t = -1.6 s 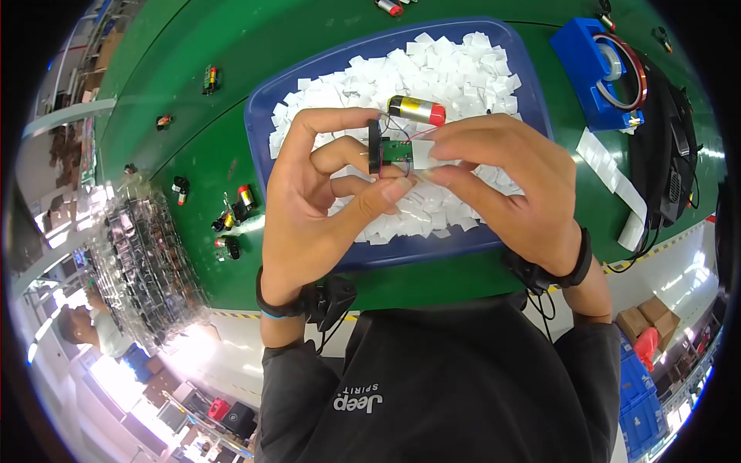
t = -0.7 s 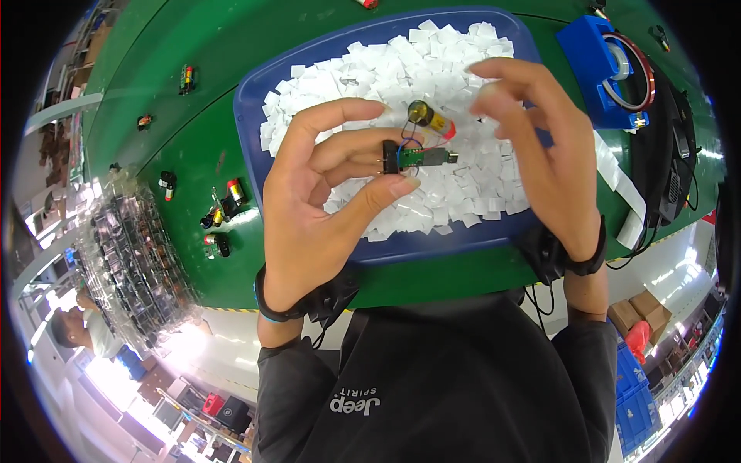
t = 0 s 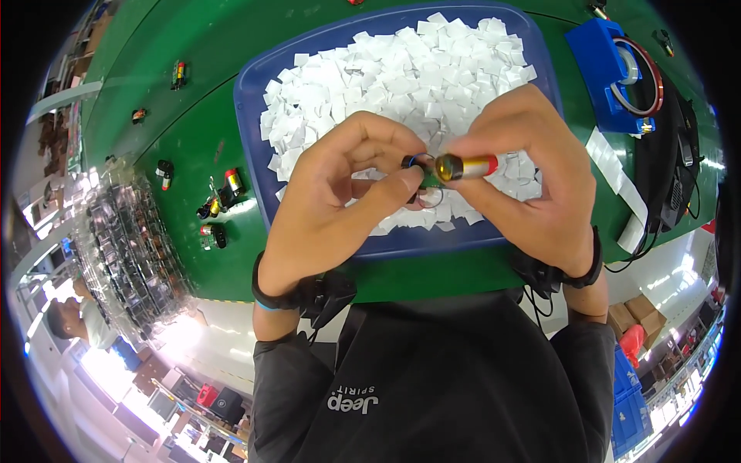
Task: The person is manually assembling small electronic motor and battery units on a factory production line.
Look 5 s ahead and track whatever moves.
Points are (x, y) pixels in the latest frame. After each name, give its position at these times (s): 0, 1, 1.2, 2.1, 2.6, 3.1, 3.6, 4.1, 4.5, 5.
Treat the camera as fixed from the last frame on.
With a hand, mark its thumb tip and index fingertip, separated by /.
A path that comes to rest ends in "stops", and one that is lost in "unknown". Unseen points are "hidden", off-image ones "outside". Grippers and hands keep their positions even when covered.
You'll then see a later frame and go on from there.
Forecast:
battery and circuit board unit with black cap: (446, 171) (435, 167) (428, 170) (428, 165) (432, 168) (449, 158) (440, 151) (424, 157) (412, 151) (423, 163)
left hand: (409, 174)/(415, 149) (413, 154)/(433, 136) (416, 152)/(439, 130) (425, 195)/(444, 143) (449, 206)/(442, 149) (443, 197)/(439, 131) (416, 168)/(424, 105) (432, 185)/(425, 126) (417, 184)/(398, 124) (425, 202)/(414, 122)
right hand: (462, 171)/(460, 147) (461, 190)/(463, 169) (458, 193)/(456, 175) (462, 171)/(469, 161) (473, 164)/(474, 158) (481, 173)/(483, 142) (474, 168)/(469, 135) (461, 169)/(459, 147) (465, 188)/(486, 143) (446, 200)/(462, 152)

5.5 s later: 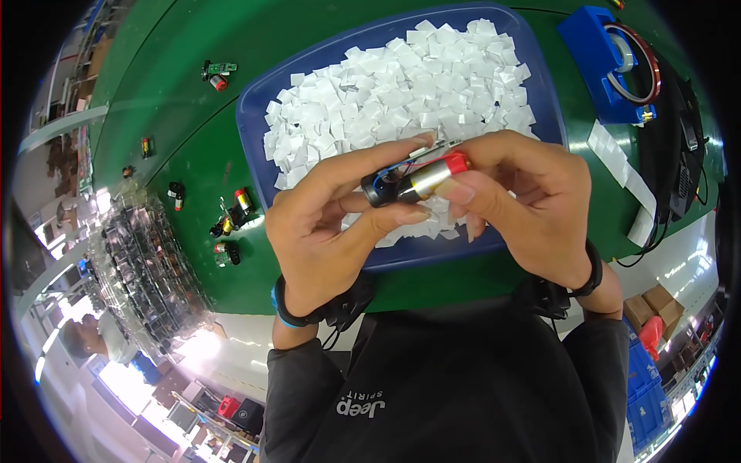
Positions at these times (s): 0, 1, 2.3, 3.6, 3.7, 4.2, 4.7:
battery and circuit board unit with black cap: (415, 177) (428, 192) (202, 68) stops
battery and circuit board unit with black cap: (218, 74) (218, 74) (218, 74) (398, 192) (403, 194) (420, 173) (416, 158)
left hand: (417, 209)/(395, 143) (426, 210)/(441, 180) (188, 118)/(183, 89) (350, 211)/(385, 180) (365, 209)/(392, 182) (383, 198)/(403, 207) (381, 187)/(399, 191)
right hand: (446, 194)/(444, 171) (438, 218)/(455, 179) (416, 283)/(385, 309) (454, 233)/(517, 231) (471, 182)/(515, 170) (453, 172)/(429, 110) (454, 159)/(446, 122)

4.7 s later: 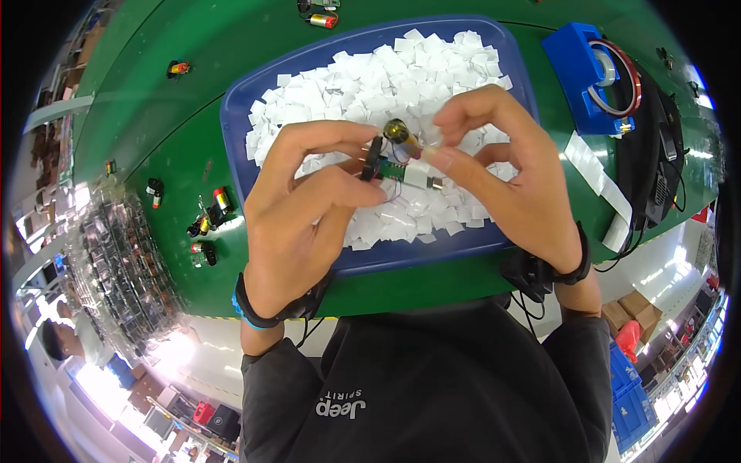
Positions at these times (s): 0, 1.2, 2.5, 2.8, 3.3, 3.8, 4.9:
battery and circuit board unit with black cap: (399, 162) (388, 173) (397, 193) (387, 208) (382, 211) (397, 212) (384, 188)
left hand: (363, 190)/(382, 194) (380, 207)/(367, 166) (385, 201)/(384, 180) (378, 218)/(386, 195) (374, 193)/(400, 165) (396, 191)/(418, 178) (407, 213)/(399, 151)
right hand: (435, 164)/(430, 129) (431, 187)/(438, 172) (436, 193)/(427, 166) (430, 211)/(434, 199) (430, 227)/(413, 220) (434, 226)/(432, 209) (443, 197)/(436, 167)

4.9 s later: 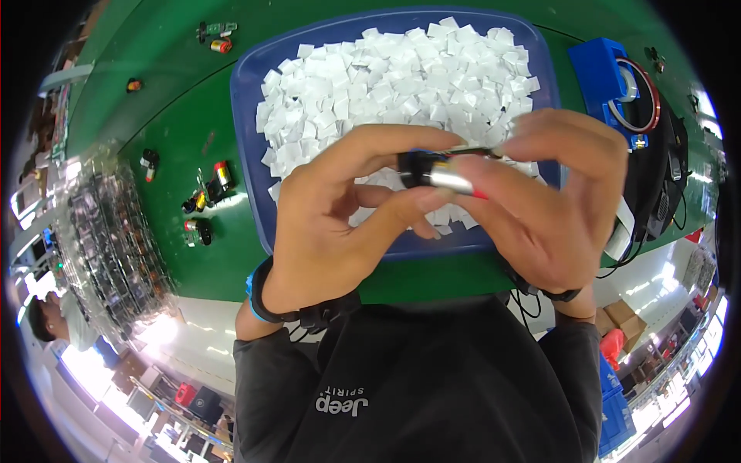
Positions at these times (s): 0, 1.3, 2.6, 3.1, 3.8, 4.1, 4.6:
battery and circuit board unit with black cap: (442, 171) (389, 95) (156, 71) stops
battery and circuit board unit with black cap: (217, 37) (217, 37) (451, 154) (436, 160) (435, 152) (445, 181) (451, 185)
left hand: (443, 202)/(438, 136) (392, 98)/(382, 61) (410, 185)/(426, 170) (420, 195)/(416, 146) (403, 158)/(405, 148) (403, 172)/(412, 158) (416, 187)/(429, 159)
right hand: (477, 190)/(487, 157) (483, 179)/(478, 117) (463, 171)/(460, 148) (454, 167)/(460, 150) (484, 145)/(487, 108) (449, 200)/(447, 157) (455, 203)/(465, 158)

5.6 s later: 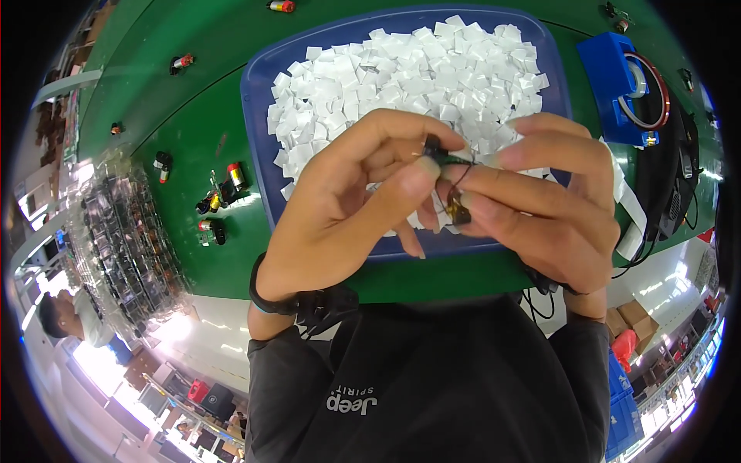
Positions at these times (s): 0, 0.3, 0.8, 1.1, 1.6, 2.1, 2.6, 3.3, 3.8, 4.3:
battery and circuit board unit with black cap: (449, 179) (437, 170) (437, 171) (430, 154) (452, 175) (339, 2) (199, 29) stops
battery and circuit board unit with black cap: (281, 6) (281, 6) (281, 6) (281, 6) (281, 6) (281, 6) (219, 36) (464, 170) (477, 149) (450, 153)
left hand: (436, 188)/(439, 130) (425, 185)/(445, 137) (439, 201)/(443, 147) (427, 185)/(421, 125) (433, 191)/(431, 145) (348, 14)/(339, 8) (217, 23)/(212, 17) (405, 189)/(422, 129) (404, 177)/(419, 148) (418, 182)/(411, 143)
right hand: (468, 212)/(476, 200) (469, 190)/(476, 183) (471, 185)/(487, 166) (470, 211)/(492, 166) (459, 209)/(477, 186) (462, 184)/(480, 151) (488, 174)/(498, 207) (459, 193)/(458, 167) (468, 179)/(469, 161) (461, 180)/(466, 161)

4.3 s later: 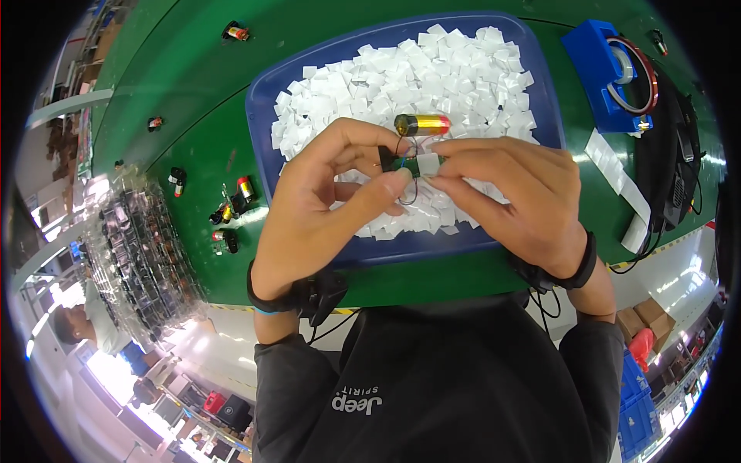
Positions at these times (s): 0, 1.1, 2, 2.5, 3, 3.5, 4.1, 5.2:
battery and circuit board unit with black cap: (415, 150) (407, 177) (394, 152) (421, 167) (433, 163) (381, 40) hidden outside
battery and circuit board unit with black cap: outside outside outside outside outside outside outside (420, 139)
left hand: (405, 183)/(399, 148) (400, 172)/(416, 142) (413, 184)/(404, 130) (419, 194)/(409, 137) (417, 183)/(419, 142) (386, 55)/(373, 36) outside (373, 172)/(371, 188)
right hand: (450, 180)/(450, 161) (450, 199)/(452, 189) (456, 186)/(467, 146) (443, 201)/(449, 162) (446, 174)/(441, 160) (450, 179)/(437, 152) (489, 148)/(470, 131) (477, 122)/(477, 116)

